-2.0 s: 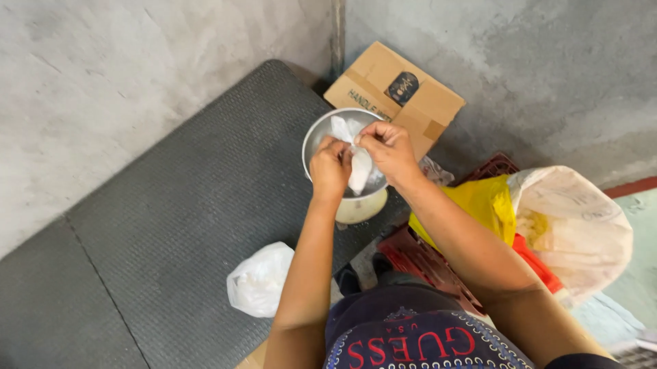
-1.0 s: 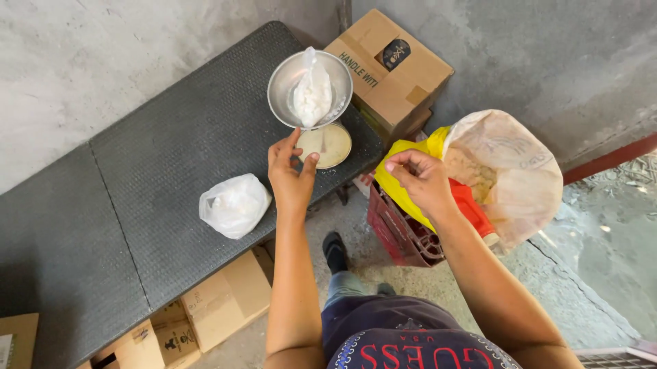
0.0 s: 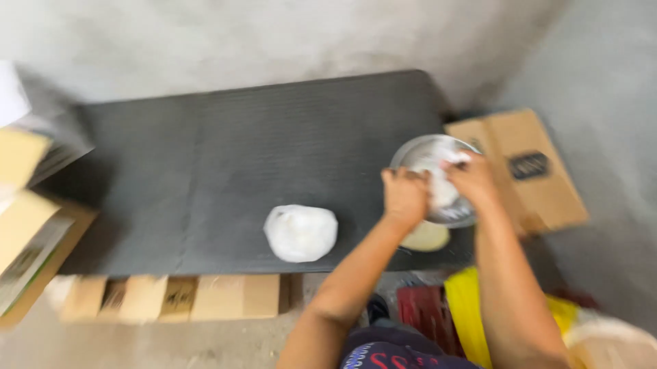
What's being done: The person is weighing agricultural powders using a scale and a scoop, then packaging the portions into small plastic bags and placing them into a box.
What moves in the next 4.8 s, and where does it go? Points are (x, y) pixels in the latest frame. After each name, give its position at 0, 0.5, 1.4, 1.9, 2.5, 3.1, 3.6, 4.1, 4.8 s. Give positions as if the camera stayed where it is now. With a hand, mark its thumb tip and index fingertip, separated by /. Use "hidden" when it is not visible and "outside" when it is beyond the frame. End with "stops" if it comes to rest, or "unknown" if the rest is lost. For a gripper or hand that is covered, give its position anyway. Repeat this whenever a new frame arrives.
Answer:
small tied bag of white powder: (441, 184) (298, 205) outside outside outside outside hidden hidden hidden
left hand: (426, 193)/(424, 176) (277, 219)/(272, 215) outside outside outside outside outside (160, 327)/(165, 304) (294, 234)/(302, 217)
right hand: (443, 165)/(446, 166) (308, 183)/(307, 178) outside outside outside outside (8, 299)/(11, 270) (161, 350)/(171, 321) (301, 230)/(301, 214)

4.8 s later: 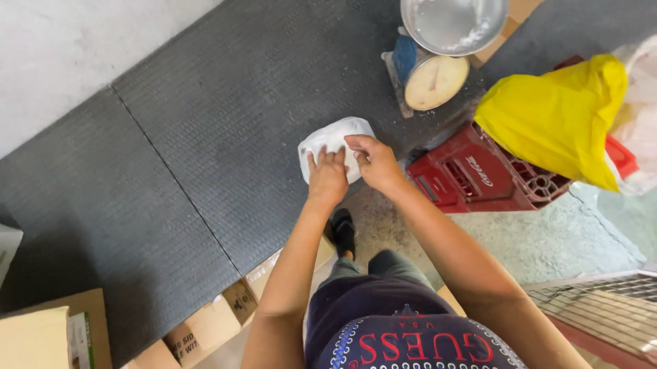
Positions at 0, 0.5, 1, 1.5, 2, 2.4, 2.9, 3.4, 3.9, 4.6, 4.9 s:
small translucent plastic bag: hidden hidden (357, 106) (486, 42) (497, 84) (496, 103) (486, 110) (509, 96) (523, 57) (458, 9) (460, 9)
left hand: (346, 165)/(342, 145) (340, 173)/(329, 181) (363, 128)/(335, 111) (440, 60)/(435, 66) (520, 41)/(516, 58) (509, 88)/(500, 91) (492, 60)/(495, 62) (502, 66)/(506, 63) (531, 26)/(536, 11) (450, 2)/outside (449, 11)/outside
right hand: (357, 153)/(348, 138) (337, 161)/(324, 144) (379, 74)/(376, 74) outside (536, 80)/(551, 60) (556, 69)/(554, 65) (521, 89)/(518, 94) (539, 98)/(549, 81) (582, 40)/outside outside (509, 3)/outside

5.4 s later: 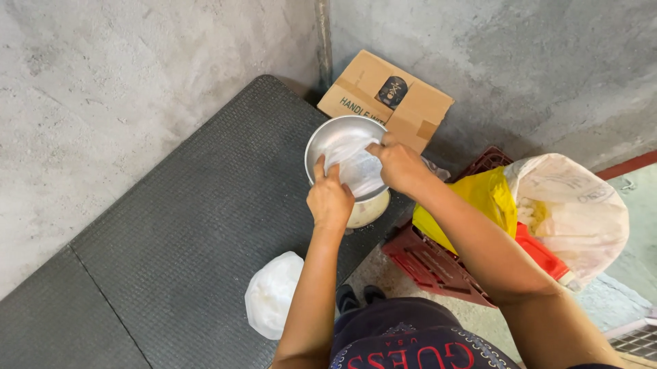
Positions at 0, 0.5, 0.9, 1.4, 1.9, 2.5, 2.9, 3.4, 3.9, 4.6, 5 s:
small translucent plastic bag: (352, 166) (366, 165) (363, 171) stops
red plastic scoop: (540, 252) (540, 252) (540, 252) (536, 246) (569, 236) (529, 255) (516, 260) (514, 256) (541, 251) (527, 234) (548, 239)
yellow sack with white liner: (538, 215) (538, 215) (538, 215) (547, 223) (542, 230) (545, 233) (542, 232) (542, 236) (544, 232) (542, 231) (537, 223)
left hand: (343, 185)/(336, 164) (367, 196)/(363, 171) (467, 219)/(469, 193) (557, 236)/(525, 213) (531, 241)/(523, 242) (530, 243)/(521, 246) (532, 244)/(524, 247) (535, 246)/(525, 249) (548, 243)/(531, 237) (545, 240)/(530, 234) (531, 229)/(517, 226)
right hand: (392, 166)/(367, 148) (398, 177)/(390, 160) (512, 225)/(514, 218) (549, 256)/(545, 239) (585, 242)/(582, 243) (543, 260)/(543, 255) (524, 262)/(527, 249) (521, 249)/(525, 250) (554, 264)/(557, 255) (533, 245)/(540, 240) (565, 250)/(569, 240)

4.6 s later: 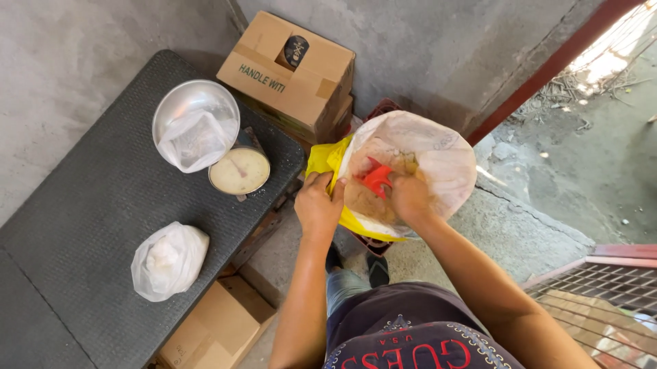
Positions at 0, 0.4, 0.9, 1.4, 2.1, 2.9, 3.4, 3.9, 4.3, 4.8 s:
small translucent plastic bag: (194, 139) (194, 139) (194, 139) (184, 151) (191, 150) (191, 143) stops
red plastic scoop: (377, 179) (382, 182) (349, 193) (151, 173) (102, 150) (400, 173) (391, 170) (369, 164) (364, 175) (379, 187)
yellow sack with white liner: (397, 174) (396, 167) (381, 175) (381, 175) (381, 175) (381, 175) (389, 172) stops
left hand: (343, 179)/(333, 176) (334, 171)/(325, 170) (259, 177)/(251, 168) (170, 176)/(159, 165) (155, 167)/(139, 151) (301, 165)/(291, 149) (334, 183)/(325, 163) stops
right hand: (384, 189)/(390, 183) (397, 188)/(405, 178) (383, 185)/(388, 180) (195, 159)/(200, 140) (165, 141)/(171, 131) (435, 173)/(442, 172) (398, 183)/(405, 178) (382, 176)/(380, 173) (373, 186)/(377, 180) (389, 196)/(397, 191)

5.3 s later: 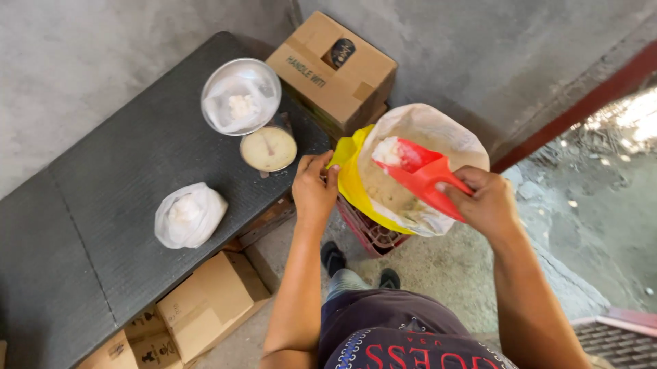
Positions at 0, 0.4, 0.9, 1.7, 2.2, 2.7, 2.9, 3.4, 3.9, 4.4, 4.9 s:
red plastic scoop: (421, 173) (334, 145) (219, 97) (209, 94) (231, 87) (387, 137) (423, 175) (398, 200) (377, 203) (404, 184) (398, 171)
left hand: (336, 167)/(330, 152) (228, 149)/(221, 136) (203, 123)/(200, 109) (198, 121)/(202, 109) (184, 115)/(173, 96) (299, 130)/(294, 112) (355, 152)/(341, 134) (353, 178)/(348, 151) (362, 182)/(360, 157) (355, 173)/(352, 147) (360, 172)/(354, 150)
right hand: (440, 188)/(447, 183) (355, 146)/(364, 145) (226, 98)/(234, 85) (208, 79)/(213, 79) (242, 91)/(251, 75) (404, 144)/(413, 144) (430, 185)/(449, 187) (407, 202)/(412, 194) (386, 194)/(383, 196) (412, 189)/(416, 188) (404, 185)/(413, 183)

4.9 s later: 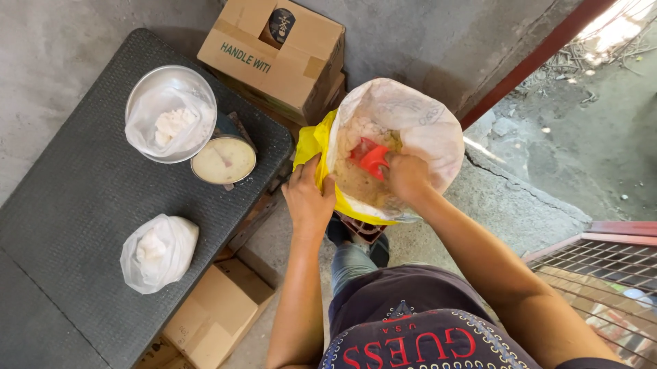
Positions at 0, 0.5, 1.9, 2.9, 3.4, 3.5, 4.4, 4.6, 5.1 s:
small translucent plastic bag: (169, 124) (169, 124) (155, 138) (169, 124) (167, 117) stops
red plastic scoop: (371, 157) (366, 142) (194, 139) (123, 121) (253, 133) (295, 141) (381, 184) (371, 184) (366, 171)
yellow sack with white liner: (383, 151) (384, 150) (358, 160) (358, 160) (358, 160) (358, 160) (375, 152) stops
left hand: (331, 177)/(318, 155) (328, 180)/(319, 157) (127, 179)/(105, 161) (127, 157)/(104, 135) (167, 159)/(153, 142) (208, 154)/(196, 138) (320, 194)/(316, 163) (321, 188)/(318, 159) (320, 184)/(317, 154)
right hand: (381, 170)/(389, 165) (374, 156)/(381, 149) (207, 137)/(220, 122) (134, 114)/(135, 106) (271, 136)/(284, 134) (317, 146)/(329, 144) (387, 188)/(397, 180) (378, 193)/(389, 185) (370, 182)/(382, 178)

